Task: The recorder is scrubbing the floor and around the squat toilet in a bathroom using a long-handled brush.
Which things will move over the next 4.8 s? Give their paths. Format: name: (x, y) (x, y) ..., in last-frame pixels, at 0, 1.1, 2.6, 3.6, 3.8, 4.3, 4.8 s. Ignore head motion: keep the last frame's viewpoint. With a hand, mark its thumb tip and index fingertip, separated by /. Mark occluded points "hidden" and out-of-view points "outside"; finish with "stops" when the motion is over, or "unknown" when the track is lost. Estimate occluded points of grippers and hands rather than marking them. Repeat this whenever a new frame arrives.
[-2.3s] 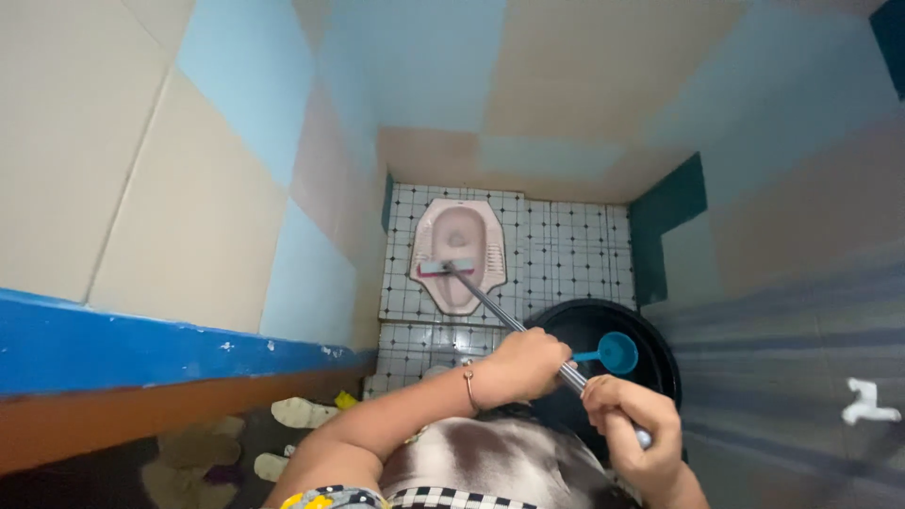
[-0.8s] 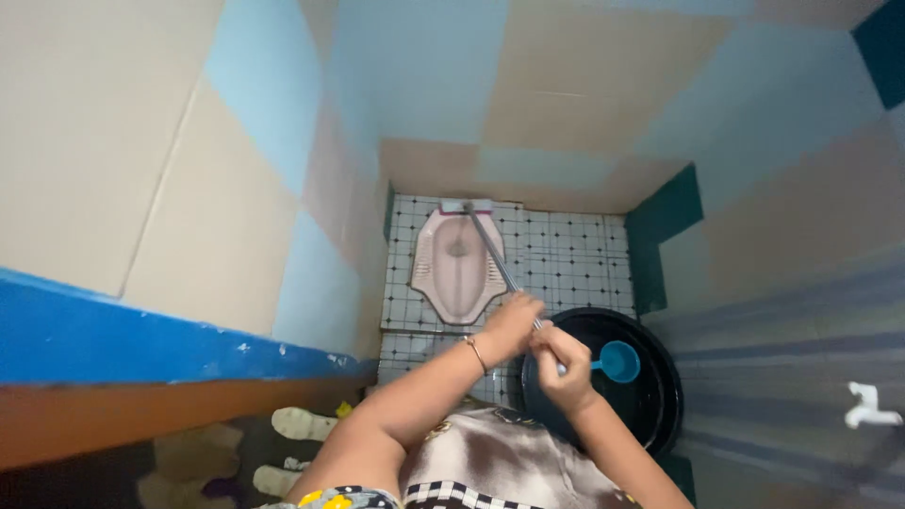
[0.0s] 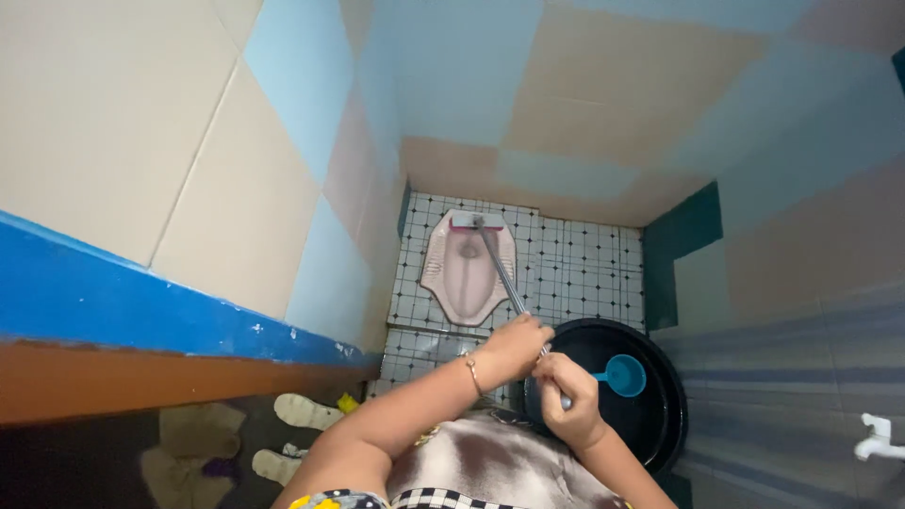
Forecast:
long-handled scrub brush: (512, 293) (506, 276) (560, 310) (490, 325) (487, 293) (539, 292) (582, 338)
left hand: (539, 359)/(543, 340) (533, 331)/(535, 320) (584, 374)/(585, 361) (576, 372)/(554, 369) (547, 338)/(532, 335) (578, 346)/(568, 335) (630, 403)/(612, 396)
right hand: (550, 376)/(540, 373) (538, 354)/(530, 351) (591, 392)/(583, 392) (609, 402)/(584, 402) (562, 369)/(547, 365) (587, 368)/(573, 366) (693, 456)/(686, 422)

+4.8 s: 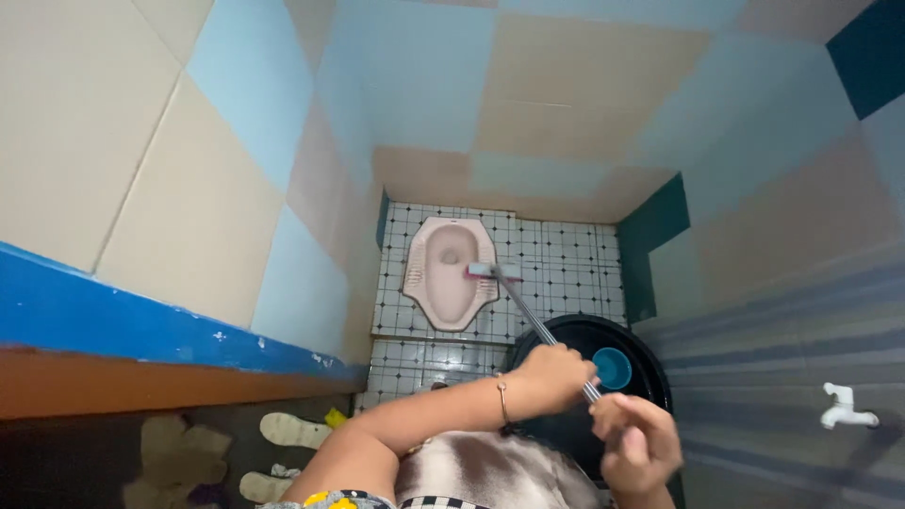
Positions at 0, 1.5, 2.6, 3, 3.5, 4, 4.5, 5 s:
long-handled scrub brush: (540, 328) (532, 361) (545, 349) (551, 365) (500, 327) (507, 354) (499, 339) (556, 389)
left hand: (594, 389)/(577, 384) (568, 408)/(558, 395) (577, 393)/(569, 373) (609, 405)/(596, 390) (531, 377)/(525, 362) (578, 420)/(563, 396) (522, 384)/(521, 362) (613, 436)/(598, 421)
right hand: (640, 429)/(632, 397) (588, 465)/(568, 453) (598, 433)/(592, 431) (642, 437)/(632, 435) (537, 415)/(529, 410) (601, 430)/(588, 427) (535, 441)/(523, 433) (657, 482)/(650, 480)

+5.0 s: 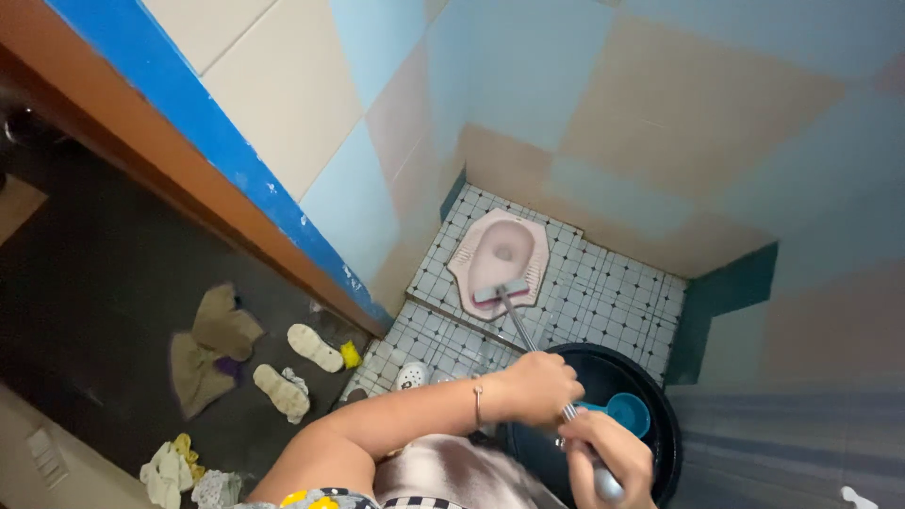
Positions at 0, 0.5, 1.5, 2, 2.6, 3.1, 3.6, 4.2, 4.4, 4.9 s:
long-handled scrub brush: (526, 339) (501, 297) (470, 277) (463, 270) (464, 262) (464, 262) (459, 263) (471, 262) (469, 259) (471, 267)
left hand: (569, 415)/(560, 397) (507, 357)/(512, 343) (488, 336)/(490, 326) (485, 335)/(481, 323) (481, 325)/(481, 313) (472, 329)/(477, 315) (476, 340)/(477, 323) (476, 321)/(476, 305) (478, 323)/(479, 307) (478, 328)/(482, 316)
right hand: (579, 439)/(571, 430) (489, 381)/(485, 370) (451, 340)/(443, 330) (443, 339)/(435, 326) (442, 325)/(443, 318) (433, 338)/(438, 330) (436, 339)/(442, 324) (449, 331)/(446, 320) (446, 321)/(454, 305) (449, 326)/(457, 308)

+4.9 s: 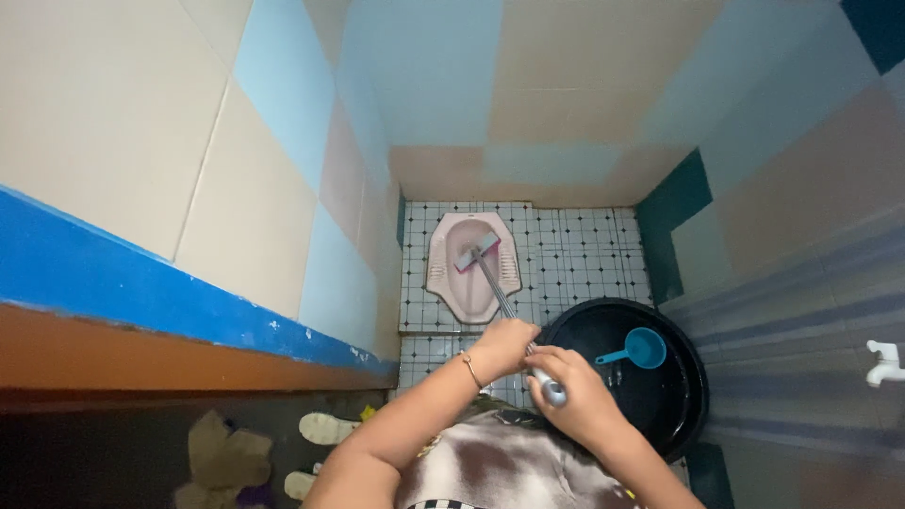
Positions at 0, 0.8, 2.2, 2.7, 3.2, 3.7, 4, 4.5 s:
long-handled scrub brush: (506, 307) (504, 315) (506, 312) (490, 298) (510, 320) (492, 298) (489, 298) (506, 316)
left hand: (531, 357)/(528, 344) (552, 373)/(545, 359) (545, 366)/(540, 351) (514, 344)/(510, 332) (551, 386)/(549, 368) (516, 351)/(513, 333) (510, 355)/(508, 336) (551, 377)/(546, 360)
right hand: (530, 382)/(530, 361) (550, 398)/(548, 379) (543, 385)/(541, 372) (507, 375)/(503, 357) (560, 405)/(557, 388) (513, 377)/(508, 359) (505, 381)/(502, 363) (553, 395)/(550, 383)

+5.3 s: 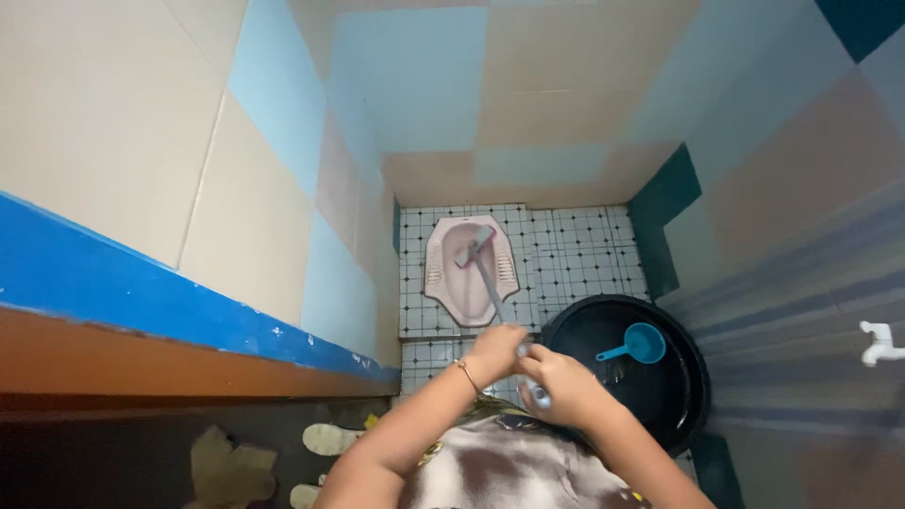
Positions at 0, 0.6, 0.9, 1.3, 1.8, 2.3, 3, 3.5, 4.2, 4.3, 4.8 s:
long-handled scrub brush: (498, 304) (496, 302) (485, 303) (507, 319) (487, 301) (499, 294) (528, 344) (521, 314) (515, 294) (518, 306) (488, 277)
left hand: (526, 361)/(523, 342) (527, 364)/(522, 343) (506, 360)/(505, 340) (541, 377)/(537, 358) (512, 355)/(511, 338) (542, 345)/(538, 330) (610, 390)/(610, 381) (573, 359)/(572, 350) (570, 349)/(571, 335) (586, 362)/(583, 348) (523, 328)/(522, 320)
right hand: (524, 389)/(515, 371) (521, 387)/(515, 368) (502, 387)/(498, 370) (541, 399)/(533, 376) (510, 379)/(501, 365) (543, 360)/(545, 349) (690, 397)/(679, 394) (607, 361)/(609, 362) (593, 345)/(593, 341) (616, 352)/(615, 348) (521, 336)/(528, 325)

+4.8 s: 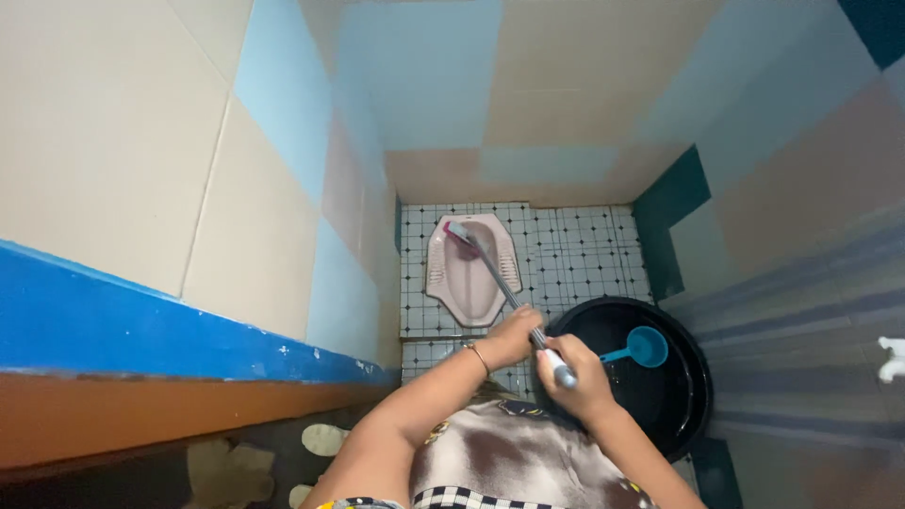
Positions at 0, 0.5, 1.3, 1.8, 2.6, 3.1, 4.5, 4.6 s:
long-handled scrub brush: (505, 288) (500, 300) (482, 281) (505, 302) (533, 305) (561, 341) (510, 310) (509, 305)
left hand: (538, 340)/(537, 331) (550, 358)/(548, 350) (524, 337)/(512, 334) (550, 356)/(545, 354) (568, 355)/(560, 350) (631, 390)/(619, 382) (556, 355)/(552, 349) (548, 346)/(548, 340)
right hand: (542, 354)/(549, 343) (564, 366)/(571, 358) (504, 347)/(510, 339) (558, 369)/(565, 359) (580, 387)/(585, 376) (681, 402)/(681, 394) (577, 377)/(582, 367) (562, 373)/(567, 361)

